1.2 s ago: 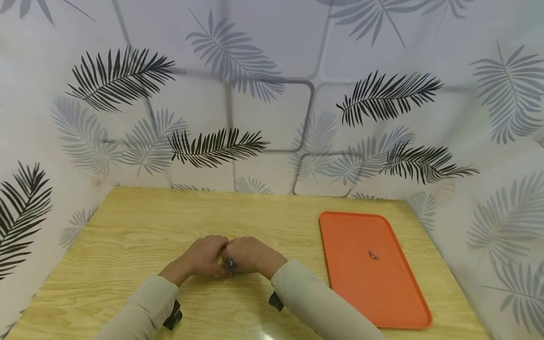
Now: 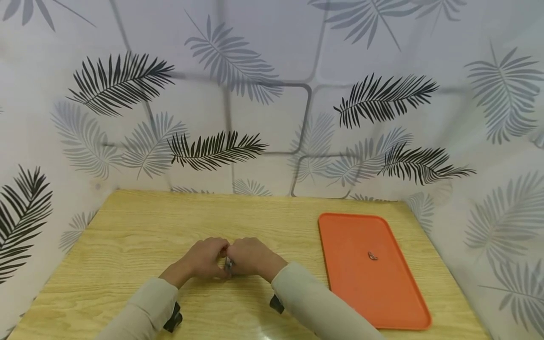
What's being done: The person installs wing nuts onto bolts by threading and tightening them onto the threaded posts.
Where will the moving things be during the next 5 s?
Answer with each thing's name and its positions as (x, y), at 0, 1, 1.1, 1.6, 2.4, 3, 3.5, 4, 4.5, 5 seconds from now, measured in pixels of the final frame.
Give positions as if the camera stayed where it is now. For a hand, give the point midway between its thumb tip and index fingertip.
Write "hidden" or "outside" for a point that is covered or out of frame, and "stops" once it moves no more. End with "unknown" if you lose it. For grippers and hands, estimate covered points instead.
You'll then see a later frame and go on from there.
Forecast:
right hand: (236, 260) (240, 260) (240, 260) (240, 257) (238, 258) (231, 260) (231, 255) (242, 254) (282, 236) (345, 237)

